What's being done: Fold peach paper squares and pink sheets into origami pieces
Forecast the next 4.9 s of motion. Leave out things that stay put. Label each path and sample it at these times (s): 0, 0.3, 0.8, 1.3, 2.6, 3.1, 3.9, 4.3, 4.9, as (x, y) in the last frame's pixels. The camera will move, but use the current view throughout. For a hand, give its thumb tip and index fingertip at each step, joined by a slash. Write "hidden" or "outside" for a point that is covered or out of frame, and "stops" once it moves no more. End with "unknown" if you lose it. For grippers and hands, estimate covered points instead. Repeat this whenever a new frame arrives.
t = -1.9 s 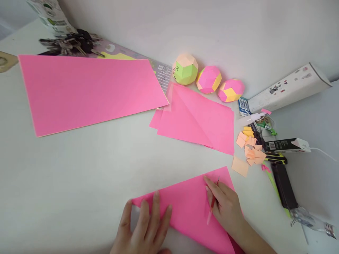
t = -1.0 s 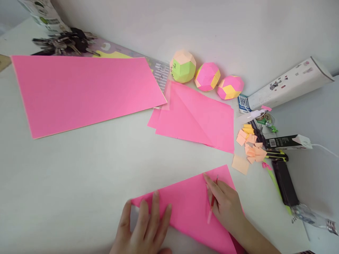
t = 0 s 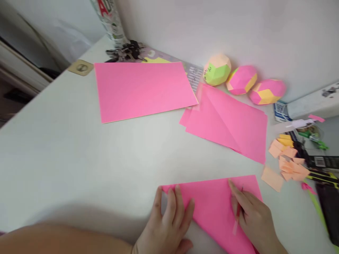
left hand: (194, 239)/(193, 199) (192, 239)/(193, 197) (192, 239)/(193, 196) (192, 238)/(190, 198) (191, 240)/(186, 191) (189, 239)/(179, 193) (189, 239)/(180, 192) (190, 240)/(181, 192) (189, 240)/(184, 195)
right hand: (243, 199)/(230, 180) (241, 197)/(229, 180) (240, 197)/(228, 179) (241, 198)/(229, 180) (240, 197)/(229, 180) (240, 197)/(229, 180) (241, 197)/(229, 181) (241, 197)/(229, 180) (235, 195)/(230, 180)

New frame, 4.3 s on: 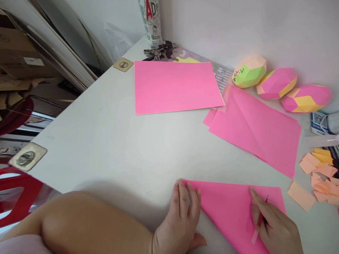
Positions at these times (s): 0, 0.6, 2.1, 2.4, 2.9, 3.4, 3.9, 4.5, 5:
red pen refill: (260, 221) (264, 221) (269, 220) (269, 220) (267, 219) (266, 222) stops
right hand: (263, 209)/(252, 189) (257, 206)/(253, 188) (255, 203)/(253, 195) (256, 204)/(253, 196) (255, 203)/(253, 195) (256, 204)/(251, 195) (259, 204)/(251, 193) stops

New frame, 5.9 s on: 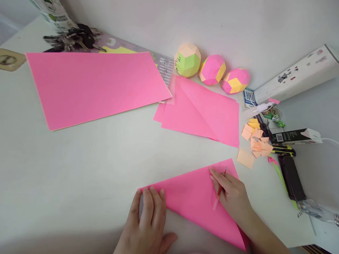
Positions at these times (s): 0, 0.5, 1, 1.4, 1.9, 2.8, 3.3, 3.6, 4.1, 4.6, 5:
left hand: (175, 230)/(163, 192) (178, 230)/(163, 189) (176, 230)/(156, 188) (175, 234)/(169, 191) (171, 195)/(175, 191) (189, 183)/(202, 176) (196, 218)/(192, 185) (178, 235)/(167, 191) (174, 229)/(152, 190) (174, 225)/(150, 197) (158, 181)/(150, 196)
right hand: (218, 179)/(209, 168) (219, 179)/(208, 168) (218, 179)/(209, 168) (220, 181)/(206, 172) (218, 182)/(208, 183) (216, 181)/(206, 175) (224, 181)/(209, 169) (219, 179)/(208, 167) (216, 178)/(210, 165) (215, 179)/(210, 165) (220, 179)/(207, 168)

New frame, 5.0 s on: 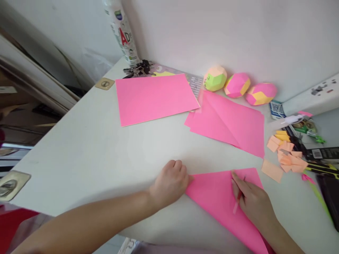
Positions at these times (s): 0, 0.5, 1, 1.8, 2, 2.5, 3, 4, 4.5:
pink paper sheet folded diagonally: (222, 198) (223, 205) (222, 201) (223, 204) (227, 205) (225, 205) (225, 205) (229, 205) (233, 211)
red pen refill: (239, 195) (235, 195) (230, 192) (228, 190) (231, 191) (232, 190) (232, 190) (230, 225) outside
left hand: (186, 175)/(179, 186) (198, 203)/(212, 196) outside/(233, 242) outside outside (184, 217)/(187, 182) (212, 207)/(223, 183) (212, 216)/(222, 183) (212, 215)/(222, 181)
right hand: (242, 186)/(230, 172) (241, 190)/(227, 174) (234, 189)/(226, 174) (233, 190)/(226, 180) (236, 188)/(227, 181) (238, 189)/(226, 178) (238, 190)/(227, 176) (235, 223)/(233, 201) outside/(259, 238)

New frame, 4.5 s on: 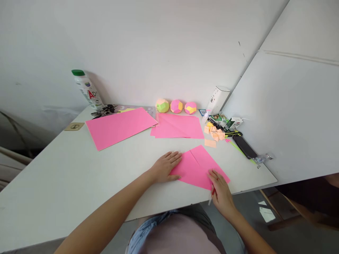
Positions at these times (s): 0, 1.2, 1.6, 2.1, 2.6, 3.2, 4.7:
pink paper sheet folded diagonally: (193, 169) (183, 168) stops
red pen refill: (212, 193) (201, 197) (179, 174) (180, 175) (187, 181) (194, 186) (191, 146)
left hand: (181, 177)/(183, 157) (166, 172)/(173, 152) (165, 172)/(172, 152) (177, 167)/(181, 153) (168, 166)/(168, 150) (187, 170)/(182, 157) (192, 178)/(185, 156)
right hand: (217, 189)/(207, 172) (206, 190)/(194, 185) (177, 168)/(174, 160) (180, 168)/(177, 160) (182, 181)/(179, 168) (188, 184)/(185, 173) (183, 147)/(185, 148)

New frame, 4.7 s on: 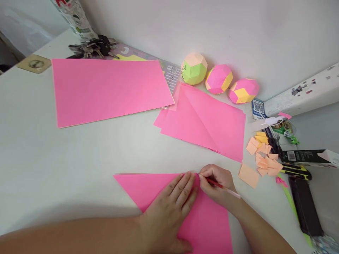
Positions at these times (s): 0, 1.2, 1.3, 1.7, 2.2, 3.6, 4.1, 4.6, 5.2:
pink paper sheet folded diagonally: (186, 208) (187, 208) (187, 208) (186, 199) (187, 191) (181, 182) (181, 181) (181, 181) (181, 184)
red pen refill: (219, 186) (218, 185) (219, 185) (241, 167) (231, 173) outside outside outside (230, 227)
left hand: (196, 249)/(198, 188) (196, 248)/(199, 188) (196, 248)/(199, 188) (190, 235)/(197, 178) (184, 218)/(191, 186) (187, 244)/(190, 182) (187, 245)/(190, 182) (187, 245)/(190, 182) (185, 240)/(189, 183)
right hand: (202, 177)/(204, 183) (201, 176)/(204, 182) (202, 176)/(205, 182) (228, 157)/(229, 162) (214, 162)/(215, 165) outside outside outside (215, 216)/(217, 220)

